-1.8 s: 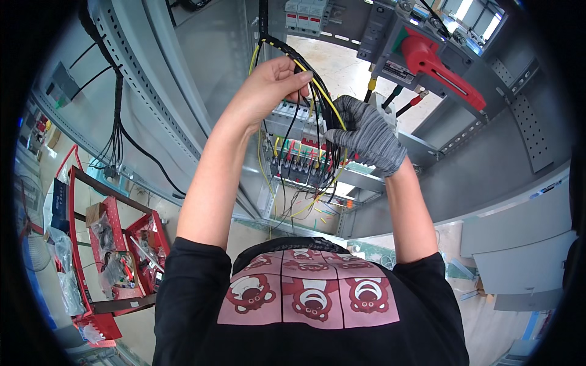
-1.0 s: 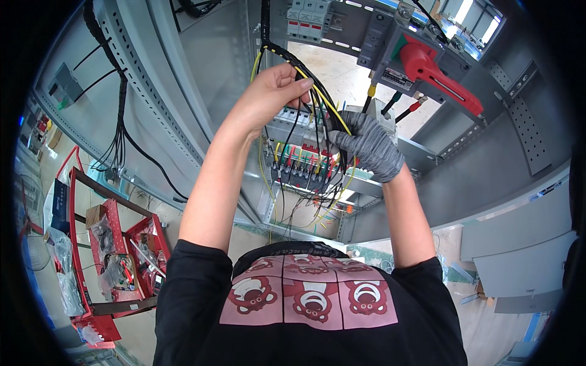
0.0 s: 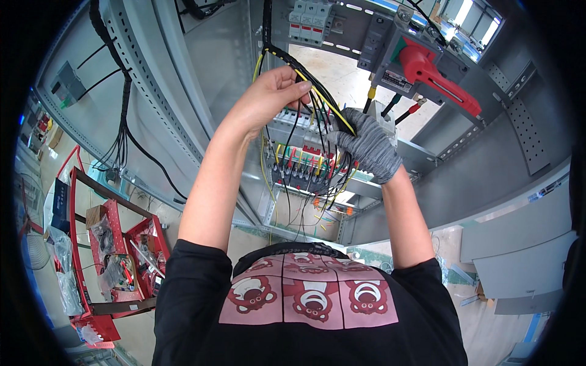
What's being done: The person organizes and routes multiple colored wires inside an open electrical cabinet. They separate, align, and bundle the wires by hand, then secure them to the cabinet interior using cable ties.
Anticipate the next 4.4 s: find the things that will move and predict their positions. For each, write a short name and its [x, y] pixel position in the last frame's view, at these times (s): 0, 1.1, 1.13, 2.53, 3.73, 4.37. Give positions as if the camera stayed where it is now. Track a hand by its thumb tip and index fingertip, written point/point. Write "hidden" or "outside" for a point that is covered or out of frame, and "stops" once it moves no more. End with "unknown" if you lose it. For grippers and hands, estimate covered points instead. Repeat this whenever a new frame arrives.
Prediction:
black and yellow wire bundle: [330, 108] [323, 105] [325, 107] [346, 132] [325, 109] [328, 101]
black spiral cable wrap: [286, 58] [295, 57] [292, 59] [302, 98] [286, 76] [300, 69]
left hand: [313, 83]/[311, 91] [315, 97]/[318, 89] [312, 95]/[315, 88] [308, 169]/[312, 169] [170, 260]/[163, 252] [300, 88]/[296, 84]
right hand: [329, 135]/[335, 125] [326, 120]/[322, 108] [324, 119]/[322, 107] [308, 69]/[308, 76] [289, 72]/[288, 76] [306, 80]/[302, 83]

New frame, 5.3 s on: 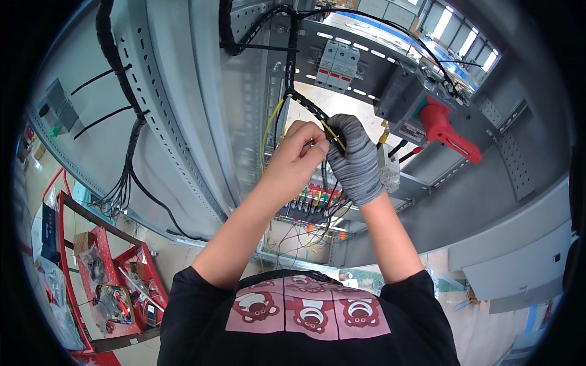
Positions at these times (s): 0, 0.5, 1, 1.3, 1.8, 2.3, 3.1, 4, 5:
black and yellow wire bundle: [333, 142] [338, 148] [329, 145] [330, 144] [330, 140] [331, 102] [333, 101] [334, 101] [338, 137]
black spiral cable wrap: [319, 117] [322, 118] [317, 118] [320, 117] [322, 116] [317, 93] [318, 92] [319, 93] [322, 112]
left hand: [325, 145]/[322, 146] [321, 132]/[321, 133] [313, 130]/[313, 129] [319, 129]/[319, 127] [320, 121]/[316, 118] [316, 89]/[320, 100] [309, 82]/[317, 96] [309, 82]/[320, 96] [324, 124]/[321, 121]
right hand: [329, 142]/[332, 124] [336, 127]/[340, 126] [327, 117]/[326, 119] [324, 117]/[317, 130] [325, 131]/[331, 116] [332, 103]/[336, 100] [331, 99]/[337, 92] [331, 102]/[336, 98] [338, 118]/[333, 117]

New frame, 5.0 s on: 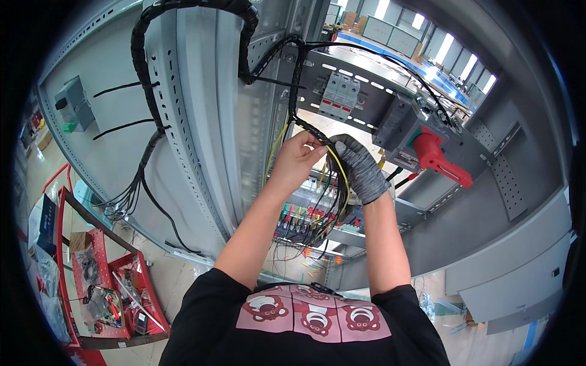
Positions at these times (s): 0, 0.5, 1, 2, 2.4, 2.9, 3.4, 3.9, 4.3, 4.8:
left hand: [324, 150]/[322, 148] [324, 150]/[322, 149] [313, 154]/[312, 152] [298, 162]/[312, 151] [302, 158]/[308, 146] [313, 149]/[311, 152] [324, 145]/[328, 142] [324, 139]/[322, 138] [321, 147]/[323, 147] [320, 150]/[320, 145]
right hand: [337, 145]/[333, 145] [321, 170]/[329, 158] [325, 161]/[323, 154] [321, 164]/[322, 156] [322, 164]/[322, 156] [324, 161]/[327, 152] [324, 160]/[327, 151] [330, 152]/[334, 145] [339, 148]/[336, 138] [335, 149]/[334, 143]

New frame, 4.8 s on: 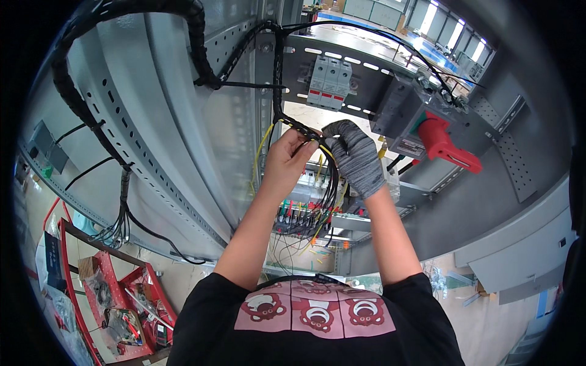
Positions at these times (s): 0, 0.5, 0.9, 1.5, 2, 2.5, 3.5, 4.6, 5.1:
black and yellow wire bundle: [330, 161] [333, 172] [329, 167] [311, 168] [312, 177] [300, 174] [318, 169] [327, 134] [325, 115]
black spiral cable wrap: [316, 135] [322, 149] [327, 155] [298, 141] [298, 139] [286, 143] [306, 140] [304, 119] [308, 110]
left hand: [315, 144]/[315, 138] [316, 153]/[321, 142] [318, 146]/[321, 144] [325, 180]/[309, 168] [303, 166]/[318, 170] [299, 162]/[287, 164] [313, 161]/[303, 165] [287, 124]/[288, 113] [276, 108]/[271, 109]
right hand: [331, 140]/[330, 133] [331, 162]/[324, 168] [327, 164]/[334, 162] [321, 160]/[318, 157] [331, 146]/[328, 140] [319, 162]/[314, 154] [324, 151]/[316, 151] [321, 123]/[323, 120] [323, 114]/[330, 118]

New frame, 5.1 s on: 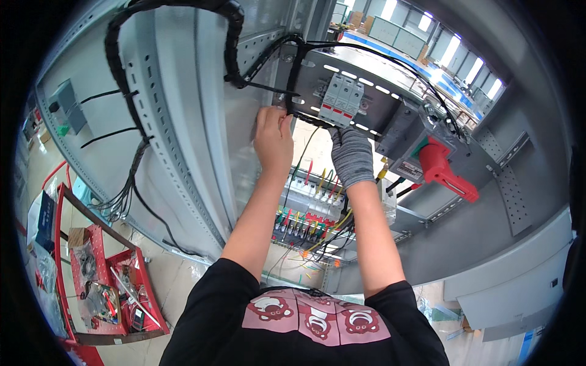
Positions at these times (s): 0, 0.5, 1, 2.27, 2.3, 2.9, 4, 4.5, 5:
black and yellow wire bundle: [334, 131] [339, 133] [335, 137] [336, 164] [337, 166] [319, 174] [328, 163] [324, 181] [320, 185]
black spiral cable wrap: [319, 124] [325, 124] [320, 129] [319, 148] [320, 148] [301, 150] [313, 150] [309, 156] [305, 155]
left hand: [289, 117]/[284, 117] [314, 128]/[313, 121] [316, 133]/[318, 136] [311, 144]/[316, 137] [311, 144]/[316, 137] [298, 142]/[309, 144] [307, 139]/[307, 133] [305, 138]/[306, 135] [297, 141]/[298, 130]
right hand: [333, 129]/[339, 134] [332, 126]/[337, 131] [334, 135]/[335, 136] [332, 158]/[333, 159] [333, 157]/[332, 161] [314, 151]/[305, 153] [325, 164]/[332, 156] [325, 172]/[317, 180] [334, 192]/[311, 193]

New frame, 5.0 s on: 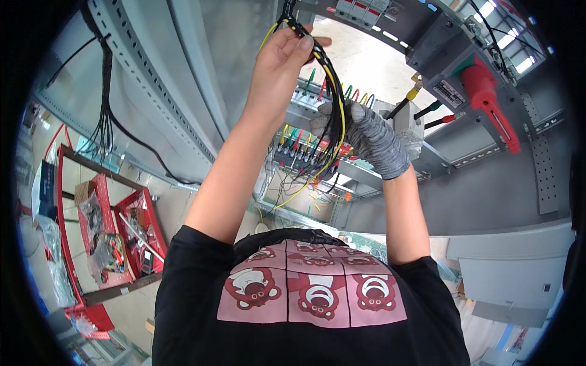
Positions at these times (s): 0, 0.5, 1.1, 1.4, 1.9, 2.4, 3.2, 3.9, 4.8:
black and yellow wire bundle: [336, 96] [333, 118] [333, 131] [332, 131] [333, 128] [332, 136] [330, 122] [334, 121] [344, 107]
left hand: [308, 41]/[310, 31] [338, 183]/[329, 168] [337, 201]/[330, 186] [333, 198]/[325, 188] [331, 200]/[330, 190] [330, 200]/[328, 191] [326, 195]/[322, 187] [327, 170]/[316, 153] [330, 89]/[324, 85]
right hand: [355, 105]/[325, 106] [343, 160]/[334, 130] [344, 183]/[335, 163] [341, 188]/[333, 170] [344, 190]/[336, 173] [347, 189]/[338, 173] [336, 121]/[328, 107] [334, 116]/[323, 105] [336, 111]/[327, 103]

